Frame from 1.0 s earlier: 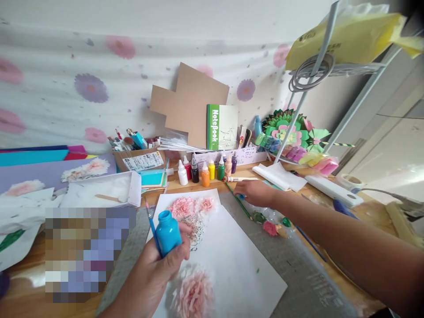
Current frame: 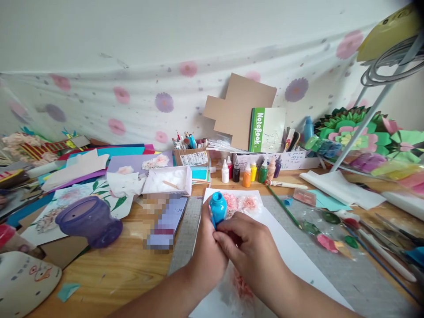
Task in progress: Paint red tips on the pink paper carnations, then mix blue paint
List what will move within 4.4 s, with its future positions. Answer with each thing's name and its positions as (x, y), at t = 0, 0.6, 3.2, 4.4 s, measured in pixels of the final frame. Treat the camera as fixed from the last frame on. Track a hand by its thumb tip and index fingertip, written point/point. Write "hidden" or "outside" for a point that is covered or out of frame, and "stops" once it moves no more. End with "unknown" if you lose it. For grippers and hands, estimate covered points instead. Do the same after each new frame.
blue paint bottle: (218, 208) (202, 191) (197, 202) (197, 202)
thin blue paintbrush: (244, 207) (281, 178) (213, 203) (207, 196)
white tissue roll: (325, 187) hidden (263, 158) (223, 219)
left hand: (213, 198)/(223, 214) (219, 197)/(208, 191) (231, 209)/(231, 211) (233, 208)/(231, 202)
right hand: (217, 234)/(215, 240) (270, 187)/(276, 199) (259, 184)/(254, 166) unknown

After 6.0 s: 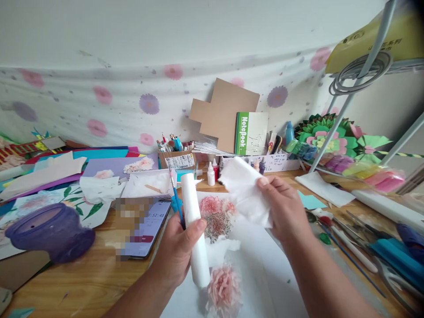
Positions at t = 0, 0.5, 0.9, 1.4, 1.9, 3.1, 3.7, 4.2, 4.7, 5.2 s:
thin blue paintbrush: (178, 201) (190, 198) (199, 196) (217, 208) (223, 210) (218, 221) (217, 220) (223, 215) stops
white tissue roll: (195, 230) (192, 196) (289, 155) (309, 184) stops
white tissue sheet: hidden (212, 195) (228, 189) (244, 183) (209, 213) (226, 201) (228, 199) (249, 181) (233, 206) (231, 193)

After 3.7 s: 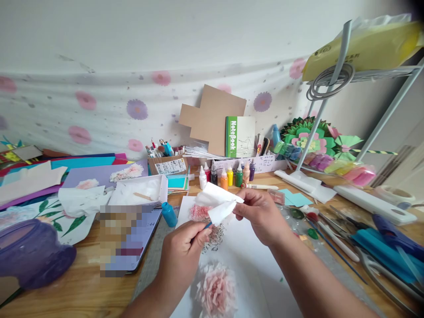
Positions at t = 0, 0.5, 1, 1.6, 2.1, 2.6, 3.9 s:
thin blue paintbrush: (209, 225) (214, 219) (215, 219) (216, 220) (216, 222) (217, 217) (215, 238)
white tissue sheet: (219, 202) (238, 183) (223, 209) (221, 196) (223, 217) hidden (228, 221)
left hand: (207, 227)/(210, 240) (210, 226)/(208, 247) (211, 226)/(207, 252) (214, 228)/(216, 248) (213, 226)/(207, 252) (215, 233)/(216, 251) (221, 236)/(213, 262)
right hand: (230, 207)/(235, 210) (245, 192)/(249, 194) (229, 204)/(227, 206) (234, 207)/(227, 207) (233, 205)/(237, 211) unknown

